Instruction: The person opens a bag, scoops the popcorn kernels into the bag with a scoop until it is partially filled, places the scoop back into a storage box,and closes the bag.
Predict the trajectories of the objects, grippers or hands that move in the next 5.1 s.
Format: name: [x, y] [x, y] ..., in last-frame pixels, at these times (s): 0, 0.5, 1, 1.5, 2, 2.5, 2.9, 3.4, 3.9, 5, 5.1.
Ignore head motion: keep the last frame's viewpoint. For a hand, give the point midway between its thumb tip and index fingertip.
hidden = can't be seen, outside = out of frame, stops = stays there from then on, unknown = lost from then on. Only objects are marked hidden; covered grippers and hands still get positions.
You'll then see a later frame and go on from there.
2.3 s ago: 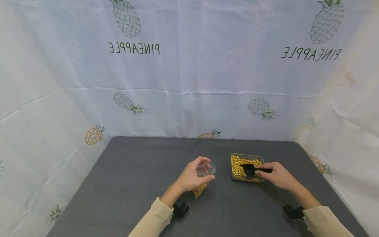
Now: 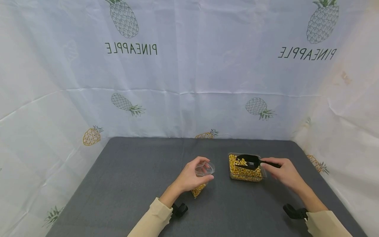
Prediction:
black plastic scoop: [253, 162] [247, 160] [240, 158] [233, 159] [227, 161] [222, 164] [220, 164] [219, 164] [218, 164] [234, 163] [236, 163]
right hand: [263, 164] [257, 162] [250, 160] [243, 160] [236, 162] [231, 164] [228, 165] [225, 165] [225, 166] [243, 164] [246, 164]

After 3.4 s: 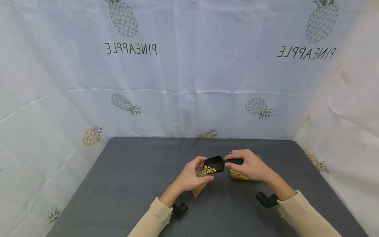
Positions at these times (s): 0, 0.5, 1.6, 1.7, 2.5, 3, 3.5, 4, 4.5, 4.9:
black plastic scoop: [219, 164] [218, 164] [234, 162] [235, 163] [252, 164] [259, 165] [263, 164] [261, 164] [257, 162] [255, 164]
right hand: [225, 165] [225, 165] [243, 164] [245, 164] [262, 165] [269, 166] [273, 165] [269, 164] [265, 163] [262, 164]

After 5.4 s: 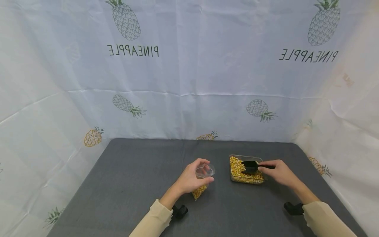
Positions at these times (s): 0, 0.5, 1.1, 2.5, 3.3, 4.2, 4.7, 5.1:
black plastic scoop: [253, 167] [254, 167] [252, 167] [254, 167] [255, 164] [249, 158] [241, 160] [235, 161]
right hand: [260, 169] [261, 169] [259, 168] [263, 169] [264, 166] [260, 160] [252, 161] [245, 162]

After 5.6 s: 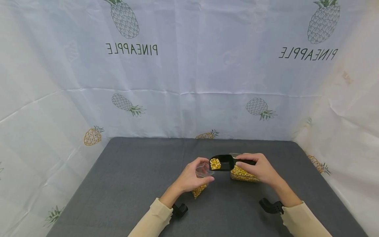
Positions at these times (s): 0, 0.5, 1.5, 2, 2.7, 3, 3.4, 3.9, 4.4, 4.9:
black plastic scoop: [227, 163] [223, 165] [220, 165] [219, 164] [220, 164] [224, 163] [230, 162] [241, 161] [250, 163] [256, 165]
right hand: [237, 163] [232, 165] [227, 163] [226, 164] [228, 163] [232, 162] [239, 162] [250, 162] [260, 163] [265, 166]

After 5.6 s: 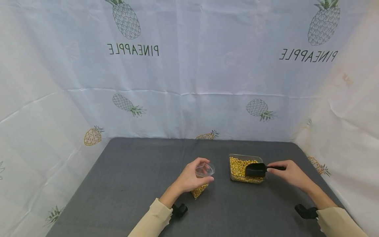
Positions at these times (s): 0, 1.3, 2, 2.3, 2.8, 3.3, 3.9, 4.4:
black plastic scoop: [261, 169] [249, 168] [247, 169] [248, 167] [250, 165] [251, 164] [246, 160] [239, 158]
right hand: [270, 170] [256, 168] [253, 169] [255, 168] [258, 167] [261, 166] [256, 162] [249, 160]

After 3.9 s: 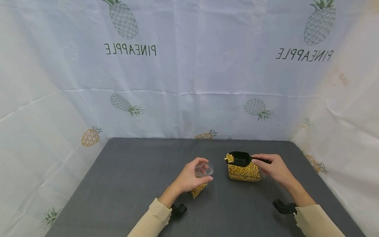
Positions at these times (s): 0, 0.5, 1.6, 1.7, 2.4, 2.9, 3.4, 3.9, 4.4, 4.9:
black plastic scoop: [244, 159] [237, 157] [221, 164] [220, 164] [225, 163] [236, 163] [248, 166] [253, 169] stops
left hand: [211, 172] [211, 171] [210, 171] [210, 171] [211, 171] [210, 173] [209, 171] [203, 163] [204, 167] [205, 167]
right hand: [254, 161] [247, 159] [229, 164] [229, 165] [233, 165] [244, 165] [256, 167] [261, 173] [262, 178] [259, 178]

